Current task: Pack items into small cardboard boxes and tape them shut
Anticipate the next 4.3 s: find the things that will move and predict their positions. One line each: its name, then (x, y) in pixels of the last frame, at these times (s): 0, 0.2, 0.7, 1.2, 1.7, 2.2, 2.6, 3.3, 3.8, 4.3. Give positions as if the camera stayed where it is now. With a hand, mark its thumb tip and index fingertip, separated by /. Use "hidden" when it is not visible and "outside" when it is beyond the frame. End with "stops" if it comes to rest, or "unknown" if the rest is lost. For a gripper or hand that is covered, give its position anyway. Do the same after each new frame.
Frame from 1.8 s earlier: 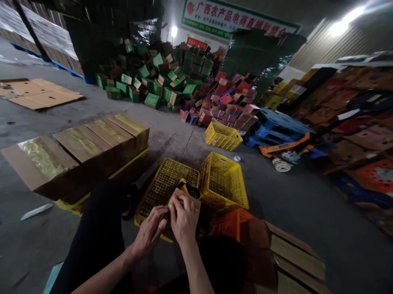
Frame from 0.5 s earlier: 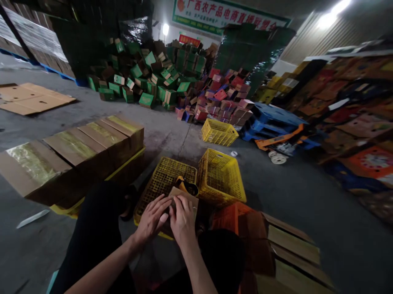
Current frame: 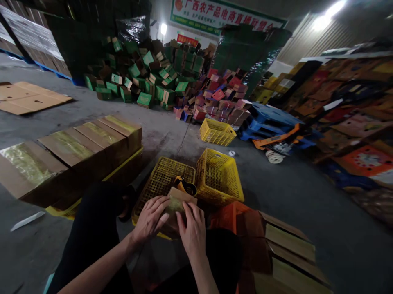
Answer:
left hand: (167, 214)/(172, 201) (171, 213)/(175, 198) (171, 214)/(177, 199) (186, 240)/(190, 210) (185, 241)/(191, 213) (185, 240)/(191, 212) (184, 240)/(190, 212) (191, 245)/(191, 207) (185, 250)/(188, 215) (180, 242)/(187, 215)
right hand: (179, 212)/(181, 201) (181, 213)/(181, 201) (185, 215)/(195, 202) (190, 217)/(193, 204) (199, 221)/(194, 207) (196, 221)/(195, 207) (194, 207)/(194, 199) (193, 210)/(194, 198) (193, 211)/(197, 199) (190, 212)/(193, 202)

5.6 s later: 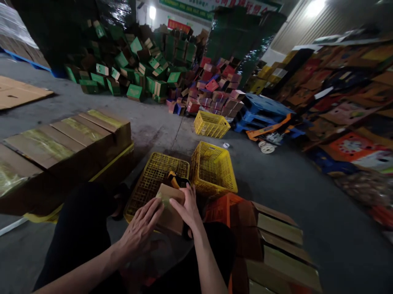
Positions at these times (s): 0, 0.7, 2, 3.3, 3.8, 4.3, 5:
small brown cardboard box: (170, 209) (166, 210) (171, 213) (174, 215) (175, 211) (170, 209) (162, 208)
left hand: (161, 237)/(164, 205) (167, 228)/(164, 193) (181, 232)/(180, 201) (179, 241)/(182, 202) (183, 243)/(184, 199) (160, 208)/(158, 185) (158, 203)/(160, 189)
right hand: (172, 200)/(178, 189) (172, 194)/(175, 190) (184, 199)/(182, 191) (190, 214)/(188, 199) (188, 202)/(185, 193) (188, 201)/(188, 193) unknown

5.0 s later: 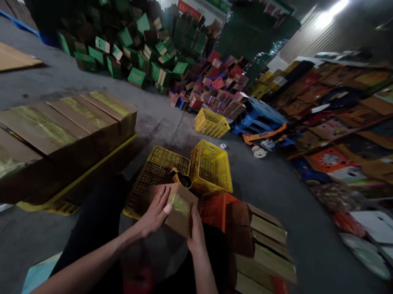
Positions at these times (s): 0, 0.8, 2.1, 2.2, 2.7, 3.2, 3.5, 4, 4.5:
small brown cardboard box: (172, 207) (170, 211) (162, 205) stops
left hand: (170, 203)/(169, 187) (188, 238)/(192, 211) (154, 203)/(149, 188) (156, 205)/(152, 191) (156, 205)/(159, 191) (156, 205)/(157, 191) (154, 204)/(154, 190) (152, 203)/(153, 190) (162, 215)/(165, 200)

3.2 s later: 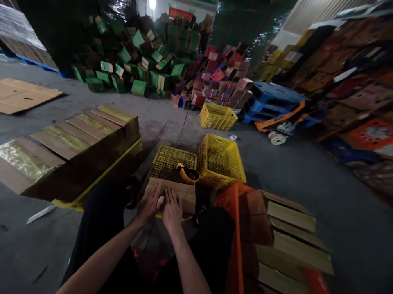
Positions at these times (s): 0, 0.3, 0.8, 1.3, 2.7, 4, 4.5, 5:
left hand: (162, 197)/(162, 184) (161, 196)/(160, 184) (159, 196)/(159, 184) (169, 205)/(171, 192) (167, 210)/(169, 197) unknown
right hand: (164, 200)/(165, 189) (175, 201)/(178, 191) (183, 202)/(189, 194) (169, 207)/(168, 194) (166, 211)/(166, 197) (172, 210)/(175, 198) (172, 210)/(176, 198) (179, 207)/(186, 198)

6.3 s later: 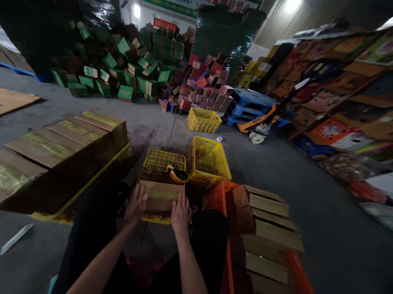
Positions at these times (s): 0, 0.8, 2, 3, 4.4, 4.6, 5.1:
left hand: (145, 196)/(143, 186) (155, 202)/(155, 190) (145, 197)/(144, 187) (159, 207)/(156, 194) (141, 200)/(138, 189) (142, 198)/(145, 190) (144, 199)/(144, 189)
right hand: (176, 202)/(180, 193) (173, 202)/(180, 193) (159, 200)/(162, 190) (173, 203)/(179, 194) (167, 210)/(176, 200) (152, 213)/(157, 199) (153, 203)/(154, 191)

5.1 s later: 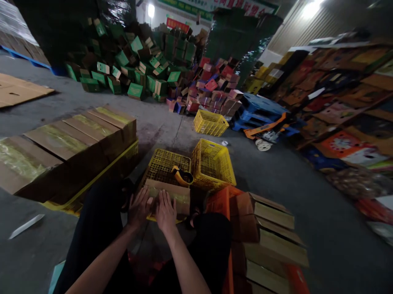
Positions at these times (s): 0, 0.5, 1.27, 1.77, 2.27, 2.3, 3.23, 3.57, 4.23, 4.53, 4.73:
left hand: (150, 199)/(151, 189) (152, 197)/(150, 187) (151, 191)/(146, 182) (149, 192)/(143, 182) (149, 194)/(145, 184) (149, 194)/(147, 184) (151, 196)/(146, 185) (151, 194)/(146, 184) (140, 186)/(143, 184) (139, 185)/(144, 185) (139, 185)/(145, 188)
right hand: (159, 203)/(161, 191) (183, 205)/(188, 196) (187, 202)/(188, 197) (189, 202)/(188, 199) unknown

